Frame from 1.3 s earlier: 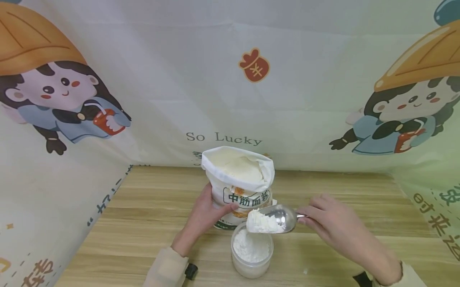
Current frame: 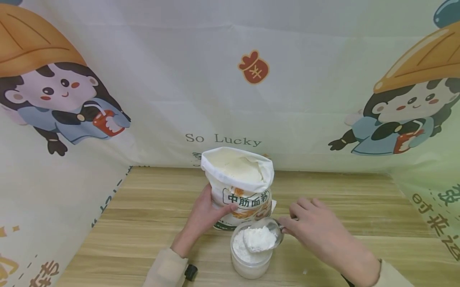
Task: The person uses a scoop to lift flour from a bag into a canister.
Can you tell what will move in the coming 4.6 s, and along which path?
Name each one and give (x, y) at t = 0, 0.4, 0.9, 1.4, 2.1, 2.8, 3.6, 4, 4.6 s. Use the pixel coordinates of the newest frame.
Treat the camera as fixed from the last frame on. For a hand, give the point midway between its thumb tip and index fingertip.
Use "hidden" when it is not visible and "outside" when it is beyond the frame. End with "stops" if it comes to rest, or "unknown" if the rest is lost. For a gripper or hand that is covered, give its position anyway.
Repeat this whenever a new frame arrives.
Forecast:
metal scoop: (267, 235) (262, 238) (264, 232) (268, 225) (283, 194) (271, 169) (260, 173) (254, 173) (248, 174)
right hand: (273, 222) (268, 223) (272, 216) (275, 214) (295, 193) (280, 169) (272, 171) (262, 174) (249, 176)

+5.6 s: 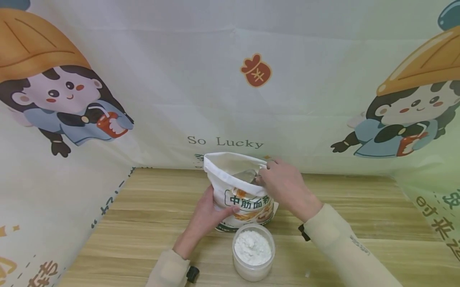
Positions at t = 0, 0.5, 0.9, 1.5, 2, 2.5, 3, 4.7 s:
metal scoop: (249, 176) (252, 172) (259, 168) (268, 169) (281, 184) (283, 209) (277, 228) (275, 229)
right hand: (252, 178) (260, 172) (267, 170) (279, 173) (291, 188) (292, 208) (287, 221) (282, 220)

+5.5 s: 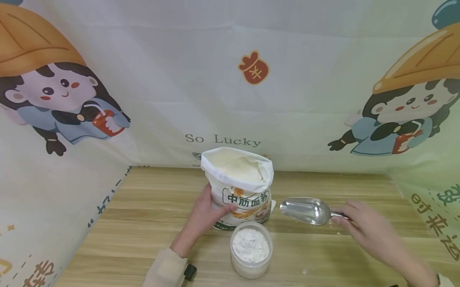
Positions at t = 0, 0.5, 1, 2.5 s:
metal scoop: (310, 211) (313, 216) (309, 219) (309, 227)

